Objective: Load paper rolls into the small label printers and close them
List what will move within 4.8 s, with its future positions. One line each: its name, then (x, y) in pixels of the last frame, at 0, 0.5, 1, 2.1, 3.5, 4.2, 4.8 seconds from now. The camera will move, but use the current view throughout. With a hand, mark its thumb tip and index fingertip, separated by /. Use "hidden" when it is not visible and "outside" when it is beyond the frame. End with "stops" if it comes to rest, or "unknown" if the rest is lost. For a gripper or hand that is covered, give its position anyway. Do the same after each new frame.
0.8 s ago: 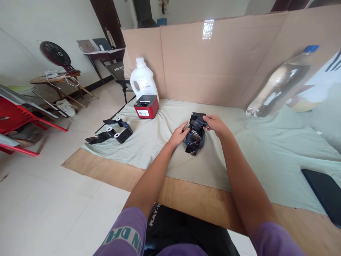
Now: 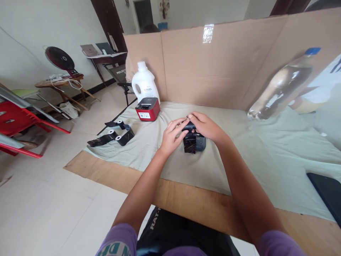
black paper roll with short tail: (189, 127) (180, 127) (180, 125) (180, 125) (146, 130) stops
thick black paper roll: (123, 139) (123, 139) (123, 139) (123, 139) (120, 139) (195, 125) (197, 134)
left hand: (187, 132)/(189, 121) (182, 131)/(181, 121) (178, 128)/(175, 120) (182, 129)/(179, 126) (124, 140)/(118, 137) (196, 127)/(191, 120) (204, 151)/(204, 143)
right hand: (188, 116)/(189, 123) (184, 126)/(181, 125) (185, 124)/(181, 120) (183, 125)/(181, 120) (222, 99)/(220, 98) (197, 125)/(193, 123) (199, 131)/(197, 128)

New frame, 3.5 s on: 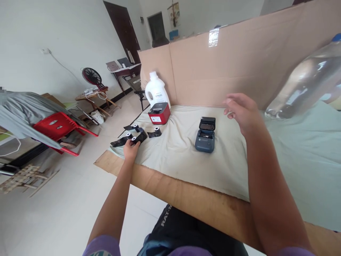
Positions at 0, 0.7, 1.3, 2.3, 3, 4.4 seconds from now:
dark blue label printer: (206, 138) (206, 138) (206, 140) (205, 139) (204, 143) (247, 133)
thick black paper roll: (135, 140) (201, 125) (205, 135) (205, 138) hidden hidden
left hand: (138, 141)/(133, 139) (202, 129)/(198, 121) (212, 152)/(213, 144) (210, 153)/(213, 151) (207, 153)/(211, 152) (240, 145)/(238, 126)
right hand: (225, 101)/(224, 100) (203, 127)/(199, 125) (208, 133)/(206, 129) (211, 126)/(207, 122) (204, 135)/(205, 130) unknown

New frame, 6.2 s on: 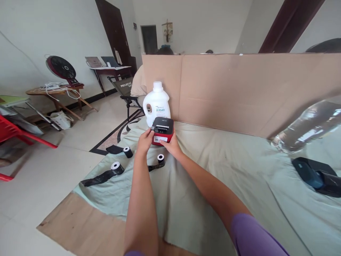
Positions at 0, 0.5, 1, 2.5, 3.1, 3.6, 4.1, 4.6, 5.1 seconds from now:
red and black label printer: (163, 132) (232, 148) (232, 159) (233, 160) (232, 159) (232, 160) (234, 160) (232, 159) (230, 157)
small black paper roll: hidden hidden hidden hidden hidden (231, 149) (209, 147) (184, 145) (160, 143)
left hand: (153, 130)/(154, 127) (223, 155)/(220, 141) (225, 167)/(220, 153) (228, 164)/(217, 158) (223, 164)/(219, 157) (223, 164)/(220, 157) (220, 161)/(217, 152) (218, 161)/(217, 151) unknown

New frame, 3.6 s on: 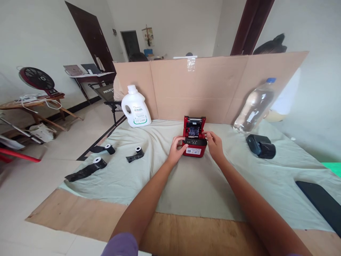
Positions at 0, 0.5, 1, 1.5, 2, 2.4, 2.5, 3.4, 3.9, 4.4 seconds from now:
black paper roll with short tail: (139, 153) (139, 153) (139, 153) (139, 153) (139, 153) (137, 152) (137, 150) (186, 130) (193, 135) hidden
small black paper roll: (193, 133) (175, 133) (154, 134) (134, 134) (126, 148) stops
right hand: (207, 134)/(202, 133) (196, 131)/(194, 131) (194, 139)/(194, 137) (132, 139)/(129, 132) (135, 142)/(132, 139) (141, 155)/(132, 150) (137, 154)/(135, 151) (189, 131)/(183, 122) (197, 137)/(189, 132) (203, 124)/(202, 126)

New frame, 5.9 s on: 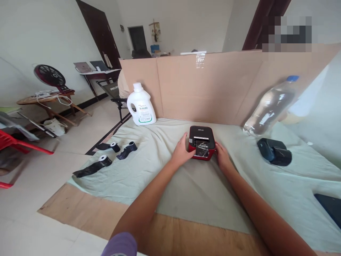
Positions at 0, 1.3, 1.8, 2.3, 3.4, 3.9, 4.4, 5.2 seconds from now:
dark blue label printer: (274, 152) (274, 152) (274, 152) (273, 151) (200, 146) (199, 149) stops
red and black label printer: (201, 143) (146, 127) stops
left hand: (195, 150)/(189, 134) (139, 136)/(140, 131) (144, 138)/(137, 135) (202, 174)/(201, 160) (204, 185)/(204, 169) (202, 189)/(204, 190) (189, 148)/(191, 145) (188, 151)/(191, 146)
right hand: (213, 144)/(209, 139) (149, 135)/(154, 123) (178, 146)/(177, 138) (276, 160)/(282, 159) (195, 151)/(213, 143) (201, 154)/(213, 144) (210, 161)/(212, 149) (205, 162)/(209, 149)

